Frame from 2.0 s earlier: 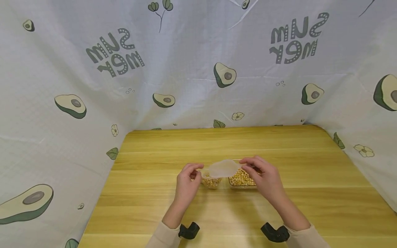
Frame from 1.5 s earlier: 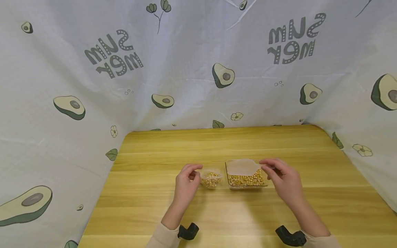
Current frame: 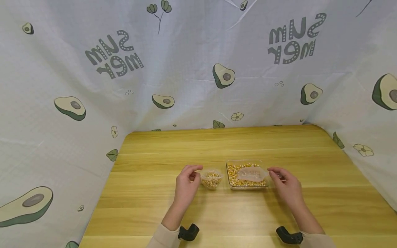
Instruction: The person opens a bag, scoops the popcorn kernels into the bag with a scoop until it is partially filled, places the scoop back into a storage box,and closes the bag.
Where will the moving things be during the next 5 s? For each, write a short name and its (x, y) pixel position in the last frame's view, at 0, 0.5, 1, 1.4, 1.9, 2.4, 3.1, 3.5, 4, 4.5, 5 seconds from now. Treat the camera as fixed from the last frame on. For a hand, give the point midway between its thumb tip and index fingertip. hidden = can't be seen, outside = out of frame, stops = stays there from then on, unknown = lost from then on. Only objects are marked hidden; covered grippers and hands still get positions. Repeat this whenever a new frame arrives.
right hand: (278, 171) (256, 169) (226, 177) (228, 176) (230, 174) (231, 170) (232, 171) (227, 171) (214, 173) (214, 173) (218, 173)

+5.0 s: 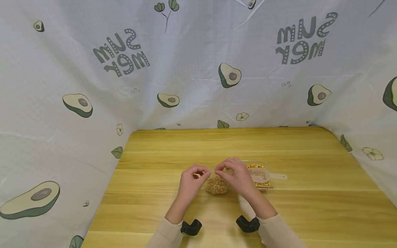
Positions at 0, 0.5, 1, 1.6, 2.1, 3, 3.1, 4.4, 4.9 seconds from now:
left hand: (219, 174) (221, 174) (224, 174) (226, 175) (227, 175) (227, 174) (228, 174) (223, 174) (216, 171)
right hand: (223, 173) (223, 174) (226, 174) (226, 174) (229, 175) (233, 174) (234, 174) (238, 174) (236, 170)

